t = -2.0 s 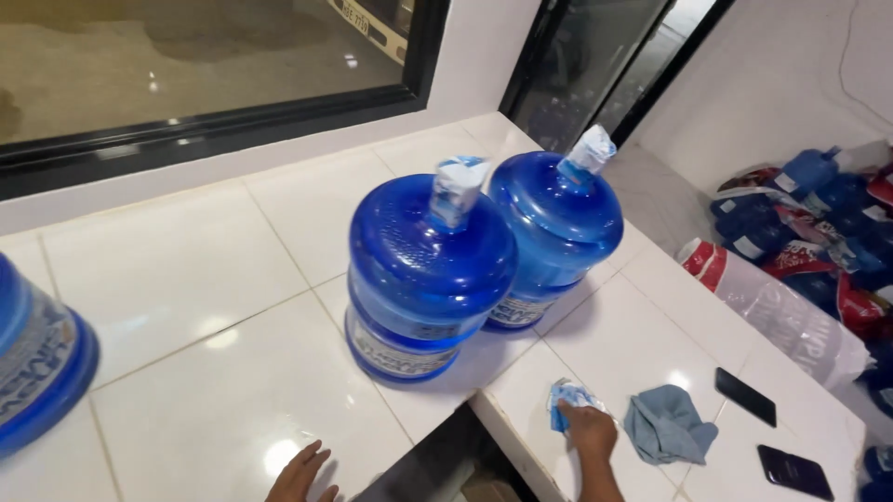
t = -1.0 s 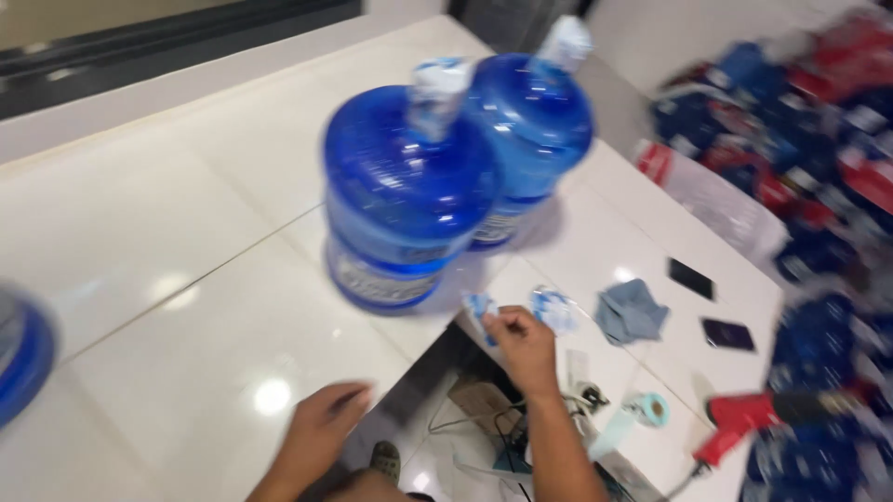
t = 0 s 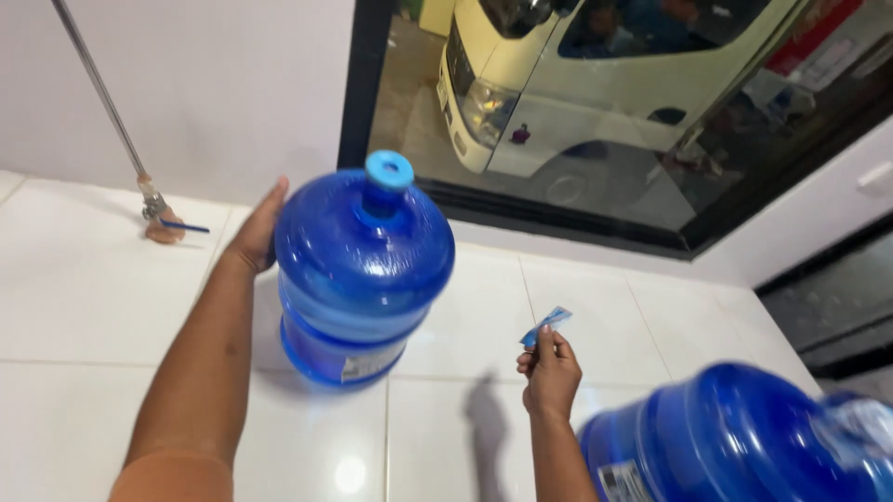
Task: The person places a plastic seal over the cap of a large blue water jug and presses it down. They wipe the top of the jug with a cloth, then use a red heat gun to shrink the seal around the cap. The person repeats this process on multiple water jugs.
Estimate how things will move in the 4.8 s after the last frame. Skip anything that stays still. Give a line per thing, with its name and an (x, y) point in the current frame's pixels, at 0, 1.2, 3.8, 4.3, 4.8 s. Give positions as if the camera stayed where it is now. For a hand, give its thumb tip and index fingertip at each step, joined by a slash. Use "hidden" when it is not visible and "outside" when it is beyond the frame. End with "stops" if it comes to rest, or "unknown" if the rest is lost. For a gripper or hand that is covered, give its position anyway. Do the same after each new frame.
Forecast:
large blue water jug: (357, 279) (479, 425) (500, 449) stops
white and blue plastic cap seal: (546, 328) outside hidden hidden outside
grey-blue cloth: outside outside (593, 387) (517, 332) (491, 482)
left hand: (286, 178)/(322, 206) (388, 384)/(423, 391) (621, 466)/(603, 383) (572, 375)/(583, 310) outside
right hand: (547, 326)/(539, 337) outside unknown

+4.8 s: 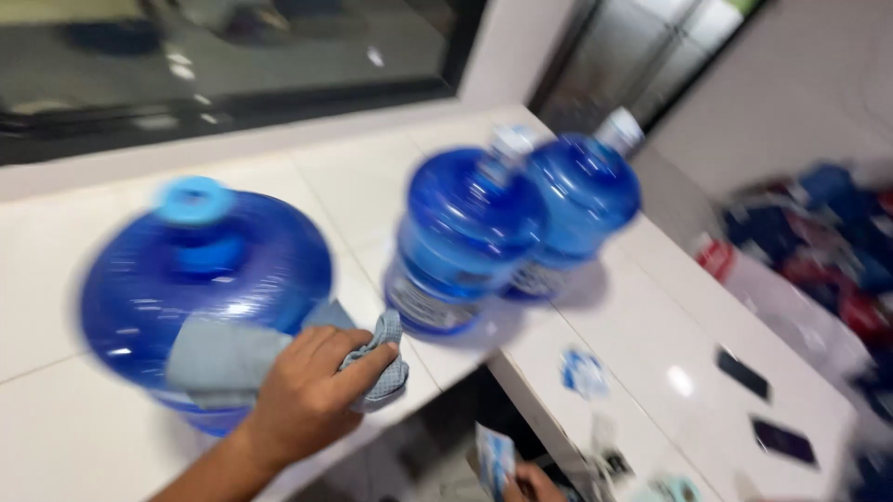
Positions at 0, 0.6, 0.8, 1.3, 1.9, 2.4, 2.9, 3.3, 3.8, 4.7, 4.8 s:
white and blue plastic cap seal: (494, 457) (612, 501) (641, 466) (464, 262) (181, 158) (178, 133) (183, 162) (195, 155) (193, 146) (160, 158) (166, 159)
grey-blue cloth: (279, 360) (610, 305) (594, 296) stops
left hand: (350, 367)/(389, 346) (641, 300)/(613, 264) (658, 350)/(631, 316) (441, 301)/(439, 286) (125, 123)/(196, 191) (173, 164)/(190, 176) (155, 157)/(177, 189) (150, 159)/(165, 188) (162, 162)/(187, 195) (173, 167)/(177, 201) (171, 187)/(193, 184)
right hand: (503, 475)/(501, 473) outside (647, 483)/(643, 485) (478, 293)/(481, 293) (201, 153)/(227, 164) (194, 167)/(192, 170) (221, 202)/(189, 194) (218, 175)/(209, 167) (213, 171)/(206, 189) (211, 200)/(202, 191) (217, 217)/(206, 206)

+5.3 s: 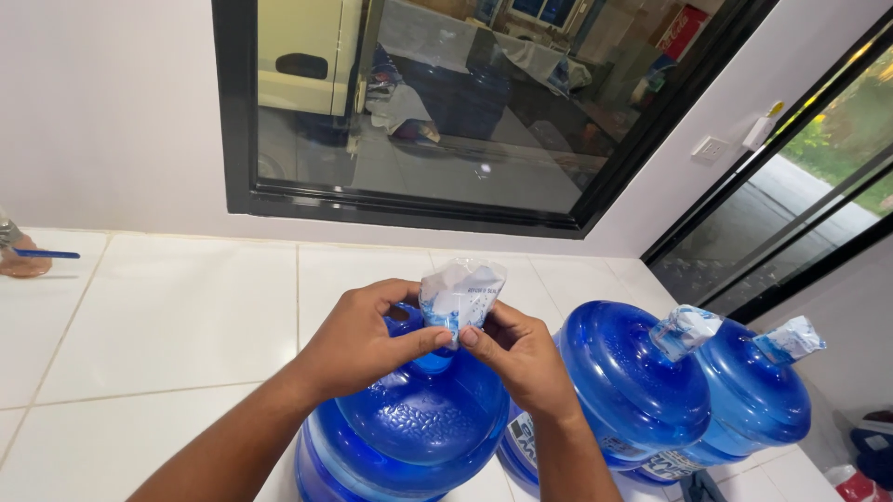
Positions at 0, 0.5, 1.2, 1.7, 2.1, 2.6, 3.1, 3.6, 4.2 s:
white and blue plastic cap seal: (459, 297) (456, 319) (452, 303) (455, 312) (452, 317) (449, 321) (450, 300) (451, 300) (449, 324)
left hand: (448, 335)/(447, 305) (439, 377)/(437, 306) (456, 329)/(442, 315) (449, 351)/(443, 259) (436, 348)/(440, 271) (480, 387)/(422, 281) (463, 316)/(439, 250) (472, 325)/(439, 259) (463, 385)/(420, 288)
right hand: (461, 331)/(449, 305) (449, 361)/(444, 313) (465, 308)/(431, 329) (453, 338)/(450, 329) (471, 330)/(479, 282) (512, 293)/(478, 279) (488, 288)/(472, 262) (469, 307)/(446, 291) (463, 378)/(465, 319)

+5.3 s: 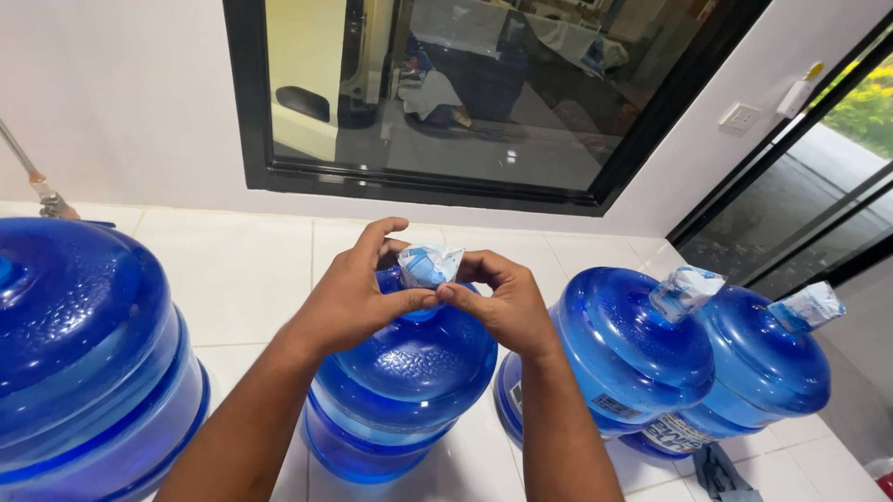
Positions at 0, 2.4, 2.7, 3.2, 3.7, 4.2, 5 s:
large blue water jug: (762, 365) (762, 365) (762, 365) (762, 365) (750, 372) (736, 368) (735, 375)
white and blue plastic cap seal: (428, 266) hidden hidden (531, 309) (531, 309) hidden hidden
left hand: (433, 301)/(403, 225) outside outside outside (849, 367)/(795, 320) (797, 324)/(763, 309) (789, 336)/(751, 312)
right hand: (442, 290)/(447, 264) outside outside outside outside outside outside

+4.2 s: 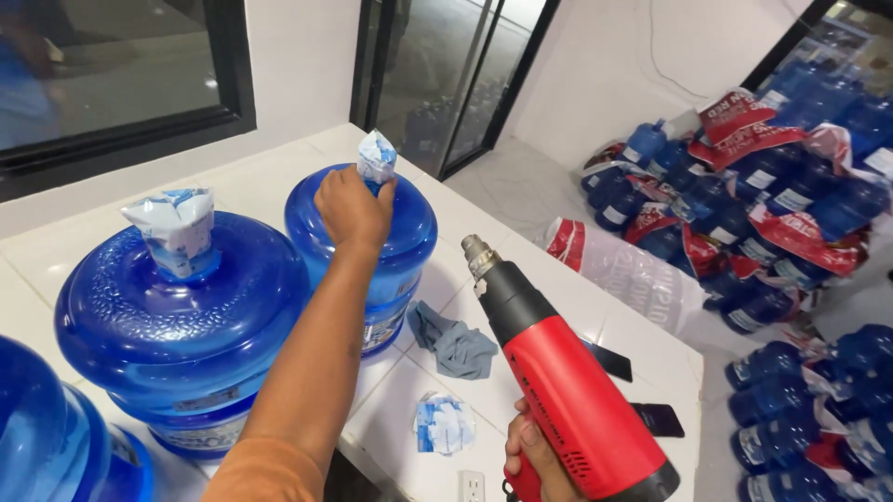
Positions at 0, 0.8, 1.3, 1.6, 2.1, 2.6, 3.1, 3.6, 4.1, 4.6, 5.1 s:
large blue water jug: (366, 251) (372, 260) (373, 259) (373, 258) (370, 257) (369, 258) (369, 253) (385, 247) (397, 248) (414, 247) (422, 251)
red heat gun: (561, 383) (552, 262) (525, 245) (546, 254) (552, 275) (556, 293) (567, 301) (580, 280) (578, 265) (577, 261) (579, 195)
left hand: (390, 181)/(361, 178) (393, 195)/(356, 186) (394, 196)/(357, 188) (395, 197)/(356, 186) (394, 198)/(358, 192) (392, 200)/(353, 186) (416, 283)/(349, 208) (422, 284)/(377, 207) (434, 290)/(400, 212) (450, 284)/(420, 209) (457, 278)/(420, 205)
right hand: (524, 425)/(516, 410) (512, 303)/(511, 308) (489, 287)/(495, 293) (504, 294)/(505, 302) (510, 316)/(508, 322) (518, 335)/(516, 339) (524, 338)/(522, 342) (532, 319)/(530, 321) (529, 302)/(530, 309) (529, 301)/(532, 305) (539, 235)/(549, 233)

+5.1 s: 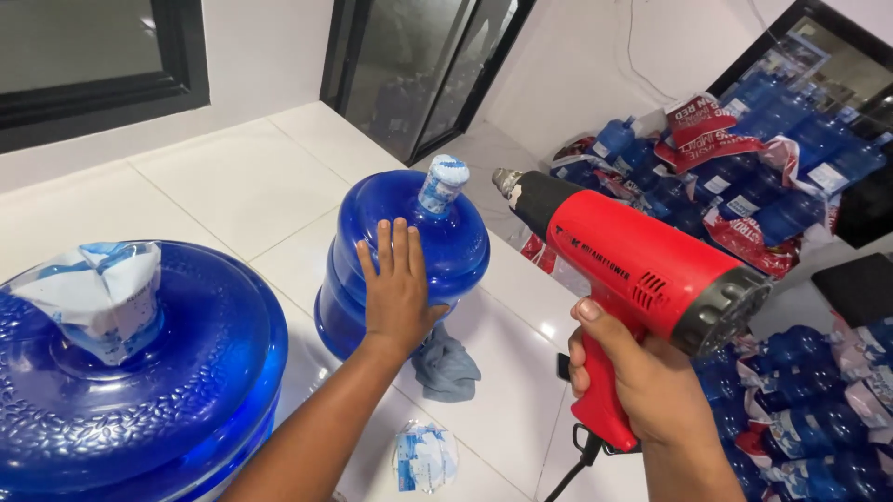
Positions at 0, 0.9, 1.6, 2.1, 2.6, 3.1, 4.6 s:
large blue water jug: (405, 265) (413, 269) (412, 291) (397, 305) (402, 302) (413, 300) (419, 308)
red heat gun: (628, 258) (626, 303) (635, 355) (620, 379) (612, 391) (621, 385) (625, 389)
left hand: (449, 307)/(414, 227) (468, 326)/(433, 244) (403, 235)/(385, 206) (430, 357)/(376, 252) (454, 357)/(398, 262) (472, 340)/(432, 266) (419, 257)/(404, 225)
right hand: (579, 303)/(583, 294) (573, 341)/(569, 347) (580, 401)/(577, 407) (567, 431)/(564, 442) (558, 446)/(559, 455) (567, 436)/(566, 444) (575, 439)/(578, 447)

